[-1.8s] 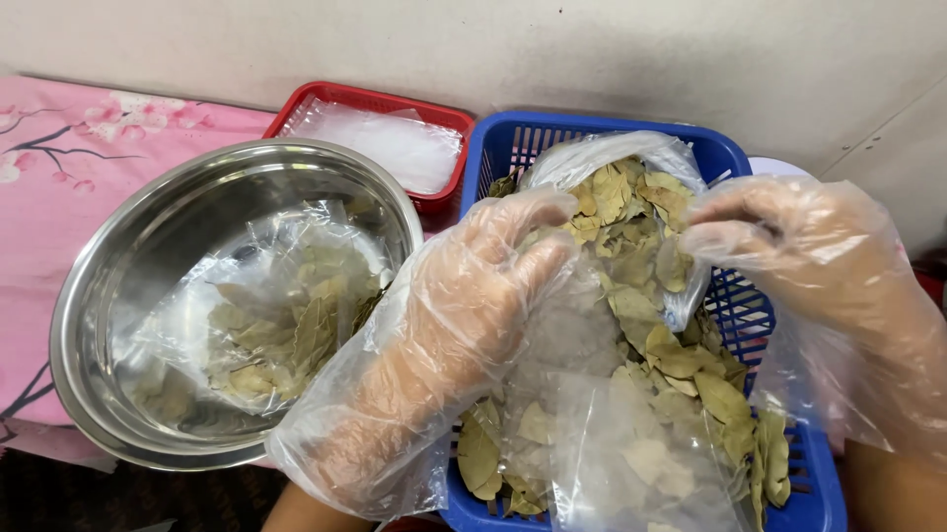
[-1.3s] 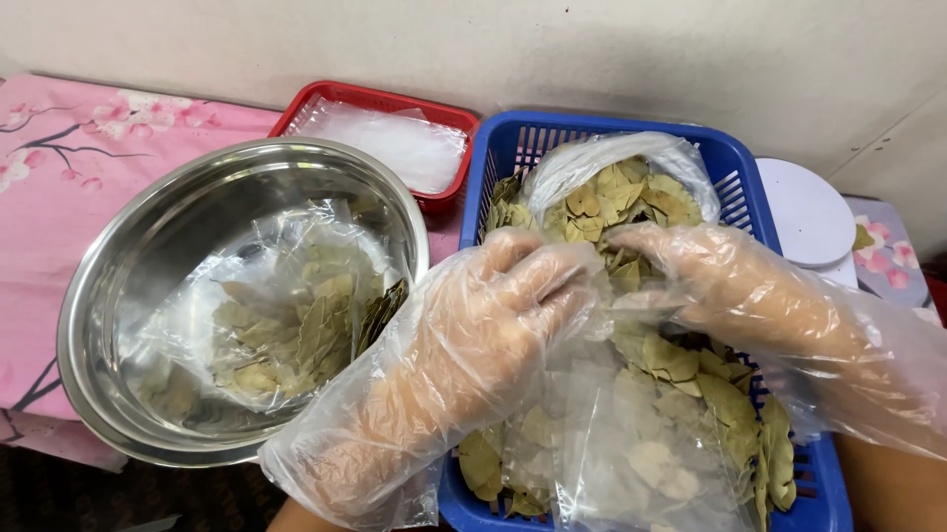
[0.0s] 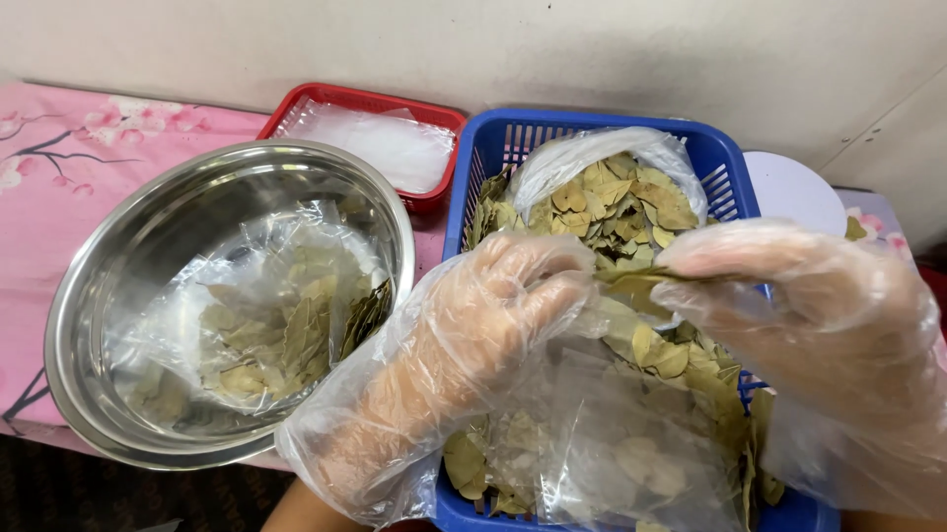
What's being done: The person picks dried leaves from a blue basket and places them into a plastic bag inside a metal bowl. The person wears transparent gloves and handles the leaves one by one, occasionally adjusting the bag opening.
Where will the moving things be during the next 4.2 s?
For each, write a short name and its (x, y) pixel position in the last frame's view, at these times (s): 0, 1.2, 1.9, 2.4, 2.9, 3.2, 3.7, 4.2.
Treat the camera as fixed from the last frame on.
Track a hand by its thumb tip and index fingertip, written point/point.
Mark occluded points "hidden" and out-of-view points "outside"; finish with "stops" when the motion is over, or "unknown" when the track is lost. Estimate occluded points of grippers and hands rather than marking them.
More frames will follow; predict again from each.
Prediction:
small bunch of dried bay leaves: hidden hidden (723, 238) (669, 289) (648, 297) (705, 260) (664, 309) (644, 304)
left hand: (556, 305)/(587, 289) (565, 309)/(569, 287) (573, 312)/(576, 294) (565, 309)/(577, 296) (567, 316)/(581, 300) (572, 315)/(580, 292) (569, 317)/(579, 302) (562, 308)/(578, 287)
right hand: (674, 290)/(685, 252) (645, 362)/(627, 292) (691, 235)/(702, 239) (640, 313)/(656, 283) (632, 311)/(617, 299) (662, 282)/(680, 234) (654, 312)/(646, 297) (701, 300)/(717, 274)

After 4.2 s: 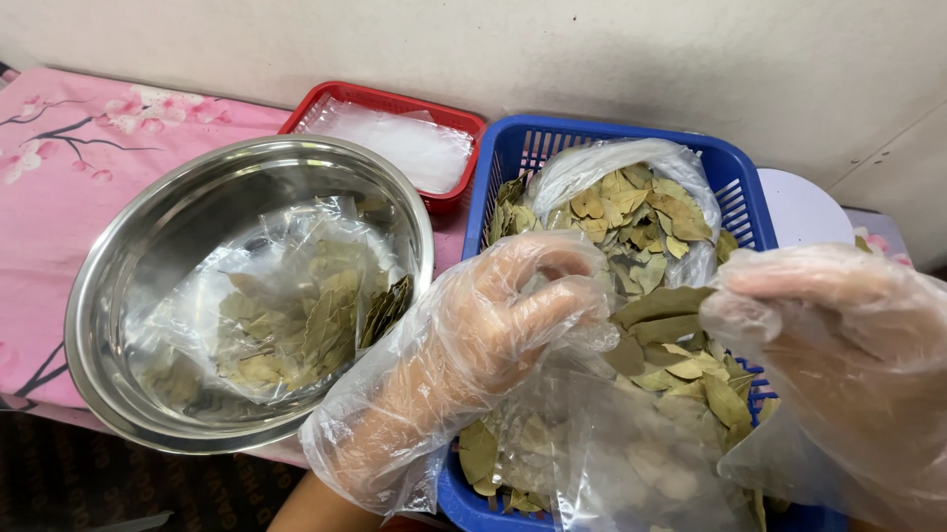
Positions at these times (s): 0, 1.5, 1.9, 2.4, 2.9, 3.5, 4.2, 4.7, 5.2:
small clear plastic bag: (616, 322) (596, 316) (600, 319) (604, 312) (611, 320) stops
small bunch of dried bay leaves: (658, 310) (640, 309) (643, 315) (641, 299) (640, 316) hidden hidden (643, 329) hidden
bunch of long dried bay leaves: hidden hidden hidden (815, 246) (804, 308) (712, 277) (685, 306) (747, 259) (713, 319)
left hand: (576, 312)/(594, 291) (559, 298)/(570, 271) (563, 297)/(580, 282) (576, 298)/(587, 265) (576, 310)/(598, 297) (583, 317)/(594, 315) (589, 321)/(593, 319) (573, 311)/(604, 303) (588, 320)/(596, 297)
right hand: (714, 309)/(730, 284) (685, 406)/(708, 355) (685, 389)/(680, 370) (770, 246)/(770, 240) (795, 301)/(794, 279) (698, 275)/(721, 267) (674, 308)/(692, 304) (718, 281)/(757, 247) (711, 323)/(724, 297)

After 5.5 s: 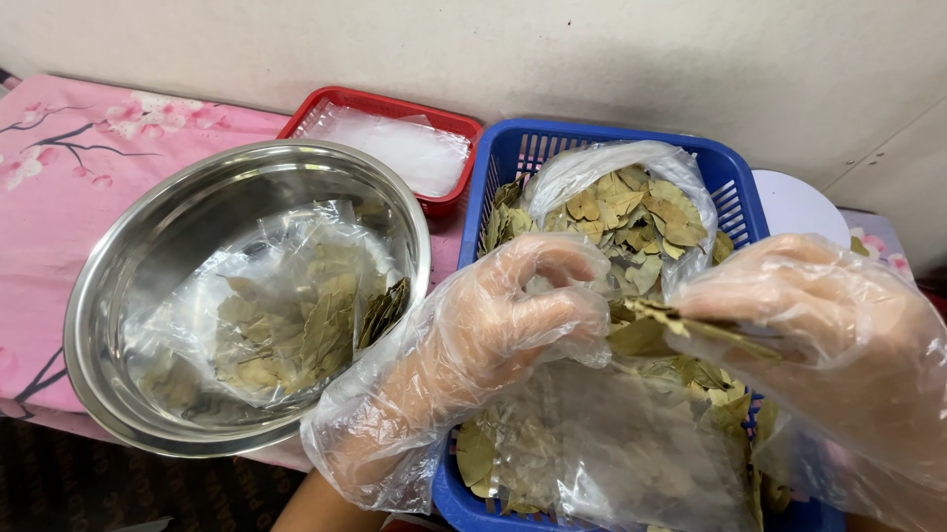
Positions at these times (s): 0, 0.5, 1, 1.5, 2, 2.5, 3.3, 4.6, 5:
bunch of long dried bay leaves: (688, 327) (682, 329) (642, 306) (636, 326) (630, 328) (635, 317) (632, 321) hidden hidden
left hand: (561, 311)/(597, 313) (580, 313)/(593, 300) (582, 317)/(595, 319) (582, 318)/(597, 322) (570, 314)/(600, 334) (585, 311)/(597, 308) (581, 314)/(590, 309) (592, 322)/(596, 310) (588, 320)/(594, 312)
right hand: (675, 341)/(691, 302) (681, 336)/(691, 313) (677, 308)/(683, 284) (676, 330)/(669, 301) (667, 349)/(665, 322) (709, 372)/(742, 326) (725, 317)/(723, 315) (658, 368)/(639, 326) (639, 405)/(620, 322)

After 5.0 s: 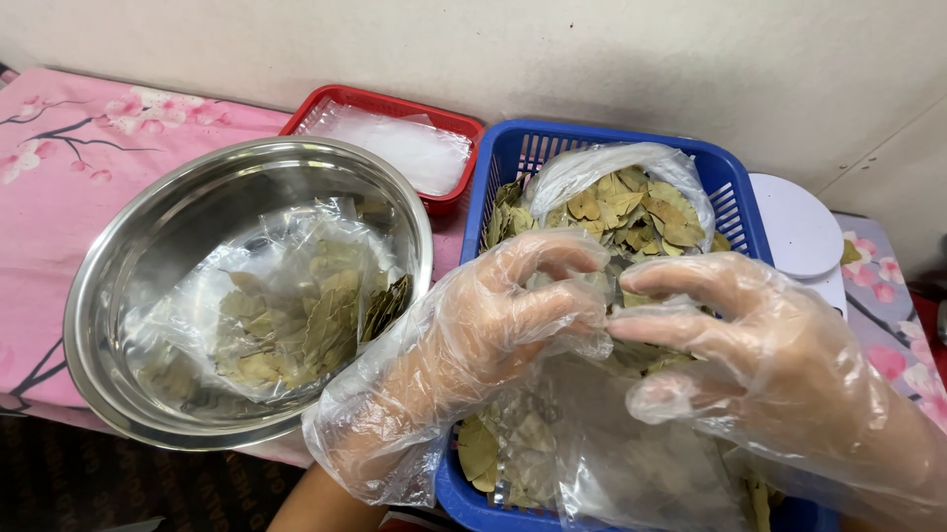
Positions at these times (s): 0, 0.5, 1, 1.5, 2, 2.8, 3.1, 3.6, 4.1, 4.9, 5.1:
small clear plastic bag: (614, 313) (612, 308) (624, 296) (642, 285) (632, 281) (636, 285) (621, 293) (617, 304) (621, 300) (525, 244) (421, 245)
left hand: (589, 315)/(594, 306) (579, 305)/(591, 294) (593, 279)/(608, 284) (600, 250)/(605, 224) (581, 260)/(592, 258) (616, 314)/(601, 266) (606, 280)/(591, 281) (614, 285)/(586, 291) (604, 273)/(605, 286) (495, 233)/(487, 223) (366, 233)/(374, 231)
right hand: (637, 399)/(620, 317) (651, 335)/(622, 301) (648, 364)/(630, 310) (721, 269)/(725, 254) (691, 278)/(734, 169) (669, 262)/(696, 317) (666, 263)/(695, 309) (665, 273)/(690, 315) (669, 266)/(706, 312) (703, 292)/(609, 288) (673, 285)/(616, 292)

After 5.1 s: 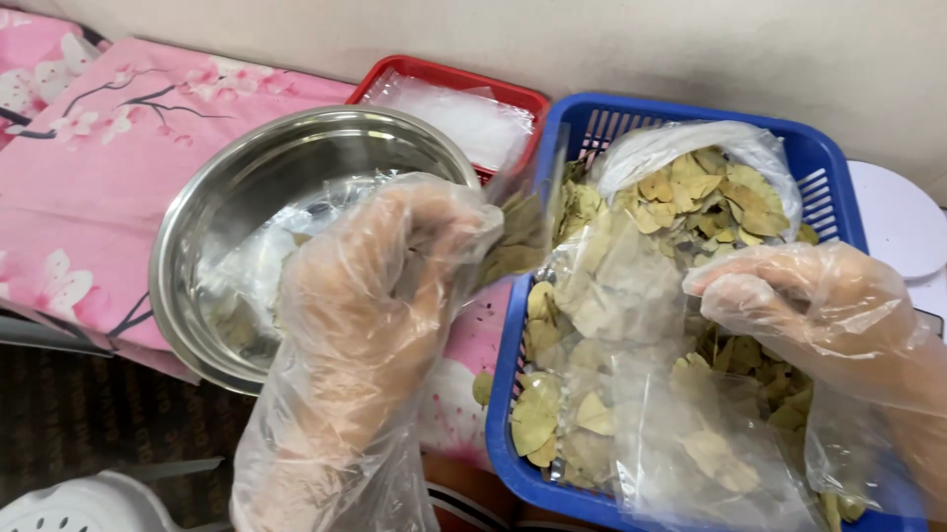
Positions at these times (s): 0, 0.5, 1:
small clear plastic bag: (511, 225) (356, 220) (387, 262)
left hand: (459, 209)/(467, 207) (296, 230)/(297, 226) (357, 253)/(305, 213)
right hand: (762, 283)/(692, 286) (722, 296)/(706, 296) (697, 301)/(696, 297)

